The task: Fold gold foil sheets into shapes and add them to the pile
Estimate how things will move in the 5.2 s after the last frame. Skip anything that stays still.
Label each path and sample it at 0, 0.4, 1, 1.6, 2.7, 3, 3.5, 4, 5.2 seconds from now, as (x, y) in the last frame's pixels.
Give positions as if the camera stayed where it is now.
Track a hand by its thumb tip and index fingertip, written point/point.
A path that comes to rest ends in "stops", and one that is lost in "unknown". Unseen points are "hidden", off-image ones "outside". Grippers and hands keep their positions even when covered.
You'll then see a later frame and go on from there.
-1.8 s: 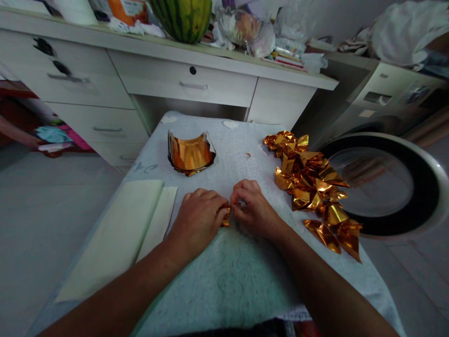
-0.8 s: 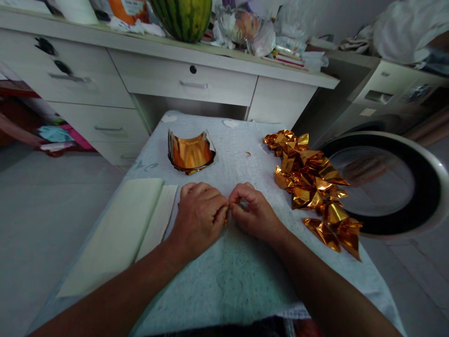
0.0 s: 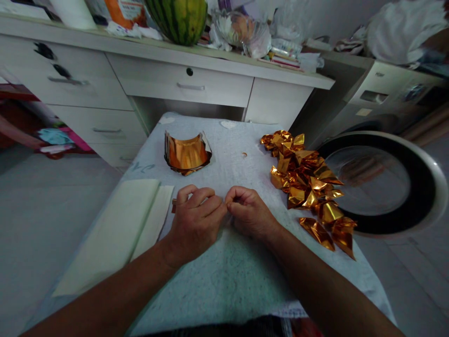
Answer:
gold foil sheet with white backing: hidden hidden (221, 204) (223, 202) (204, 209) (203, 212) (209, 216) (224, 210) (224, 207)
left hand: (221, 206)/(223, 213) (221, 205)/(223, 214) (220, 201)/(220, 205) (221, 199)/(222, 206) (209, 187)/(210, 187) (210, 187)/(205, 185) (211, 188)/(207, 180) (214, 192)/(210, 183) (214, 191)/(213, 196)
right hand: (226, 206)/(229, 207) (226, 204)/(230, 205) (227, 202)/(228, 204) (226, 199)/(229, 201) (242, 175)/(239, 161) (252, 177)/(244, 163) (247, 173)/(239, 163) (224, 198)/(222, 195) (221, 205)/(225, 205)

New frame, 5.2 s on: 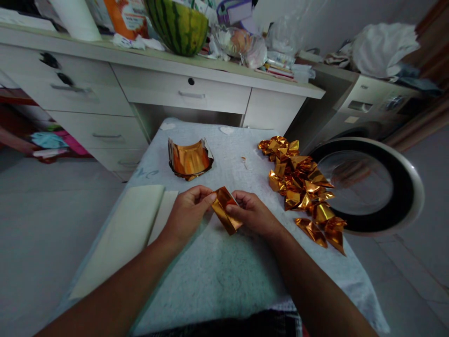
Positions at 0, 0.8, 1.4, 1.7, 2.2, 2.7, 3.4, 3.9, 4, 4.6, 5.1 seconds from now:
gold foil sheet with white backing: (227, 210) (221, 197) (221, 194) (220, 195) (221, 193) (220, 199) (222, 201) (214, 187) (216, 187) (224, 202) (226, 204)
left hand: (217, 195)/(216, 200) (210, 191)/(209, 193) (210, 191)/(206, 184) (209, 189)/(206, 179) (212, 195)/(212, 194) (212, 190)/(210, 188) (229, 206)/(230, 203) (216, 195)/(217, 189) (214, 194)/(215, 188) (209, 195)/(201, 184) (207, 202)/(214, 199)
right hand: (225, 208)/(227, 208) (225, 214)/(228, 200) (229, 207)/(234, 188) (229, 205)/(235, 204) (236, 194)/(240, 197) (232, 198)/(233, 194) (229, 200)/(229, 200) (219, 212)/(212, 196) (229, 203)/(225, 195) (236, 190)/(239, 190) (244, 193)/(241, 187)

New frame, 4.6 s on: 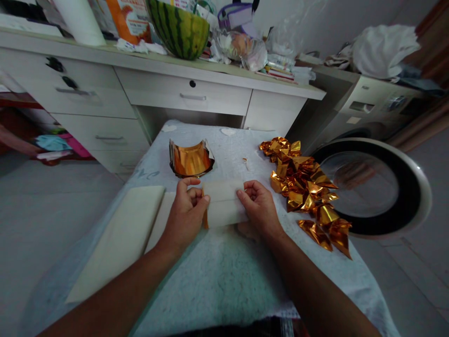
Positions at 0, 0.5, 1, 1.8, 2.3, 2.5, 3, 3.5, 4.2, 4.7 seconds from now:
left hand: (210, 196)/(201, 184) (208, 204)/(215, 200) (208, 207)/(217, 201) (215, 213)/(228, 208) (215, 212)/(228, 207) (215, 213)/(228, 207) (216, 215)/(228, 207) (205, 203)/(213, 182) (210, 208)/(208, 186) (209, 208)/(203, 201)
right hand: (237, 191)/(240, 191) (245, 194)/(242, 188) (242, 199)/(238, 198) (248, 200)/(246, 203) (259, 199)/(251, 178) (253, 209)/(239, 198) (237, 223)/(233, 219) (236, 204)/(233, 208) (235, 205)/(234, 205) (235, 205)/(234, 204)

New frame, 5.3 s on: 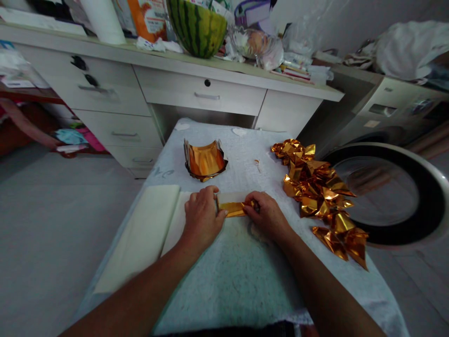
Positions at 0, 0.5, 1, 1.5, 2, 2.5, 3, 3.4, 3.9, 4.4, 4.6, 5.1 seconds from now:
left hand: (222, 209)/(218, 192) (220, 209)/(219, 204) (219, 209)/(219, 206) (219, 209)/(219, 207) (220, 210)/(218, 209) (219, 209)/(218, 212) (219, 208)/(216, 207) (219, 208)/(214, 207) (219, 208)/(215, 206) (217, 208)/(215, 207) (217, 208)/(215, 206) (227, 212)/(232, 214)

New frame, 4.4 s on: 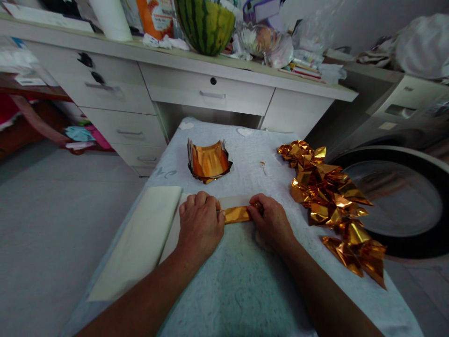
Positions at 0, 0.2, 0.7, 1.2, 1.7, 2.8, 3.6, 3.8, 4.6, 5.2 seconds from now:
gold foil sheet with white backing: (236, 212) (236, 211) (240, 211) (242, 212) (245, 215) (248, 215) (240, 215) (238, 216) (244, 215) (249, 216)
left hand: (220, 211)/(218, 211) (220, 211)/(218, 209) (230, 216)/(236, 218) (232, 221)/(236, 221) (253, 251)/(252, 225) (257, 252)/(255, 225) (243, 251)/(237, 224) (238, 251)/(236, 224) (230, 250)/(235, 227) (235, 250)/(237, 228)
right hand: (251, 207)/(250, 206) (251, 207)/(250, 204) (250, 206)/(255, 202) (251, 208)/(256, 210) (262, 213)/(259, 198) (264, 212)/(261, 195) (252, 216)/(247, 210) (248, 216)/(245, 212) (252, 220)/(253, 191) (274, 220)/(266, 193)

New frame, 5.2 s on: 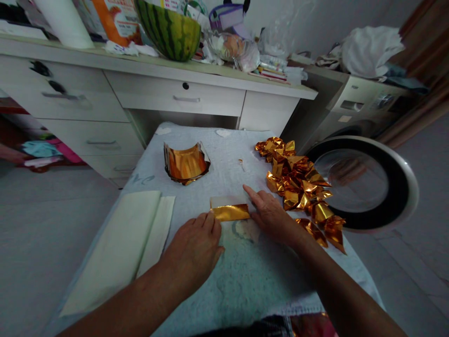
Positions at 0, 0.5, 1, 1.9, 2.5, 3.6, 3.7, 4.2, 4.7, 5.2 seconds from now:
gold foil sheet with white backing: (229, 211) (227, 211) (223, 209) (218, 210) (220, 214) (220, 214) (220, 215) (221, 218) (224, 219) (220, 218)
left hand: (218, 244)/(219, 224) (219, 220)/(220, 220) (208, 216)/(214, 216) (215, 232)/(223, 227) (218, 220)/(220, 228) (217, 219)/(219, 227) (217, 219)/(219, 227) (216, 221)/(224, 220) (217, 221)/(227, 221) (215, 221)/(220, 217)
right hand: (254, 211)/(244, 188) (234, 217)/(232, 214) (235, 225)/(232, 215) (228, 226)/(226, 228) (232, 221)/(231, 222) (229, 218)/(232, 221) (229, 218)/(232, 221) (229, 218)/(232, 218) (233, 212)/(231, 208) (225, 219)/(230, 204)

